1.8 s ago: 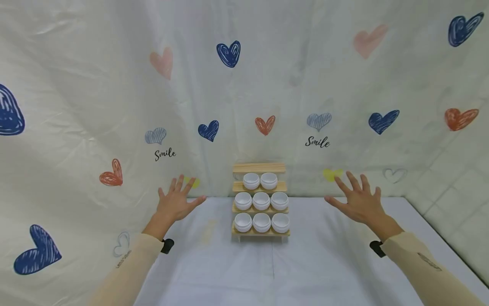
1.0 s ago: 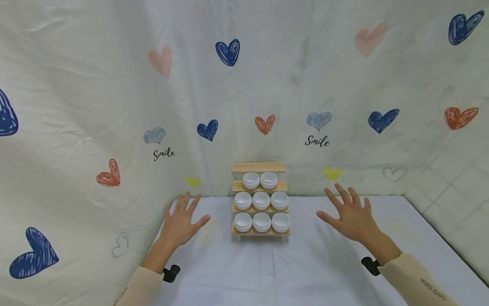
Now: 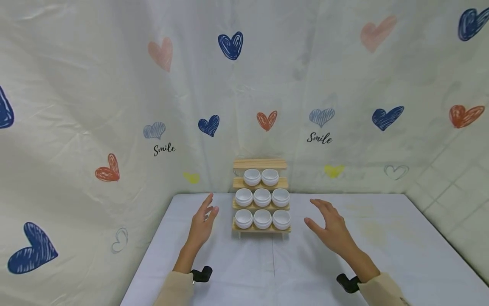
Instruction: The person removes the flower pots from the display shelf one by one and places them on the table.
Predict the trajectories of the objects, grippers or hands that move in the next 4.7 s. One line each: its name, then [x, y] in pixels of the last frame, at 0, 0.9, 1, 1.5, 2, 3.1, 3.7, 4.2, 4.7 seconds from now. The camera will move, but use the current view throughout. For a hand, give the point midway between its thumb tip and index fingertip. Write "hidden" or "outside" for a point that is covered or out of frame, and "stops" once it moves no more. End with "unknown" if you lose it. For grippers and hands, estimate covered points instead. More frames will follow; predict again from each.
left hand: [222, 201] [235, 201] [236, 202] [239, 201] stops
right hand: [315, 210] [294, 191] [293, 189] [287, 180] [281, 178] [277, 177] [278, 178] stops

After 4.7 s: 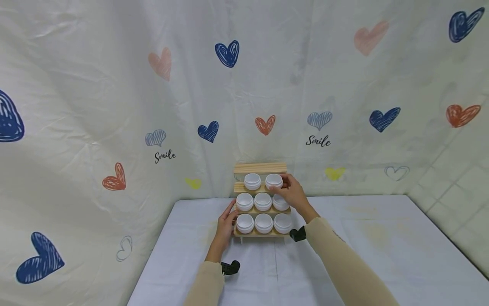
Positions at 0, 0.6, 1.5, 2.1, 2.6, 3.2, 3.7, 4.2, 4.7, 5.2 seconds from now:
small white flower pot: [274, 181] [276, 180] [285, 180] [294, 181] [300, 185] [303, 193] [303, 198] [304, 203] stops
right hand: [280, 182] [282, 181] [291, 179] [300, 181] [306, 185] [310, 193] [310, 198] [310, 203] [311, 207] [311, 207]

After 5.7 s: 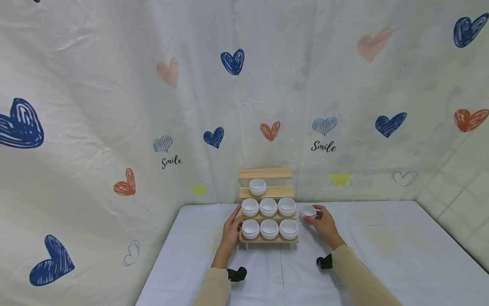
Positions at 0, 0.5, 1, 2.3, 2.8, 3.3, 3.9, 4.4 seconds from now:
right hand: [315, 213] [315, 213] [314, 213] [315, 212] [316, 213] [319, 214] [322, 212] [313, 202]

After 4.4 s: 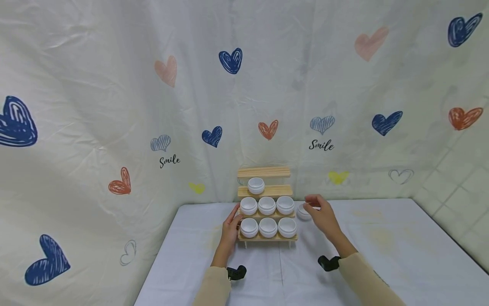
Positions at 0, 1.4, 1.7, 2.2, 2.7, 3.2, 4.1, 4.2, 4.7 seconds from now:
right hand: [312, 200] [281, 186] [277, 184] [272, 183] [268, 184] [265, 185] stops

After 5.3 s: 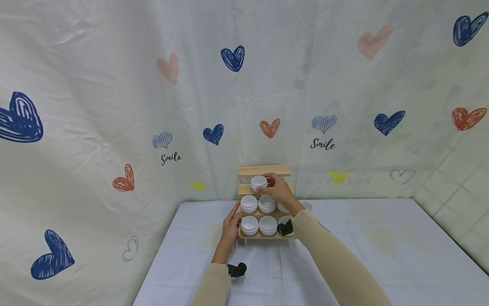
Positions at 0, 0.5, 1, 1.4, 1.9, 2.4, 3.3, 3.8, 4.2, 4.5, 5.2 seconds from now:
small white flower pot: [259, 183] [261, 183] [262, 182] [265, 183] [268, 182] [270, 183] [283, 190] [292, 193] [299, 196] [303, 197] [311, 204]
right hand: [266, 183] [267, 182] [269, 182] [271, 183] [275, 182] [277, 184] [288, 191] [299, 194] [306, 196] [310, 198] [319, 203]

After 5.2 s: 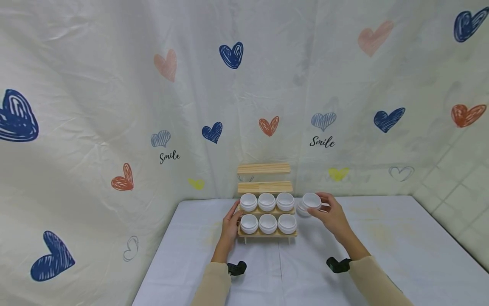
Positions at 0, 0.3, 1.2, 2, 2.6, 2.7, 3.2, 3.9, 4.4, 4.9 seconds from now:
small white flower pot: [311, 202] [315, 204] [321, 211] [324, 212] [325, 211] [325, 210] [323, 209] stops
right hand: [318, 201] [321, 204] [327, 211] [331, 212] [333, 211] stops

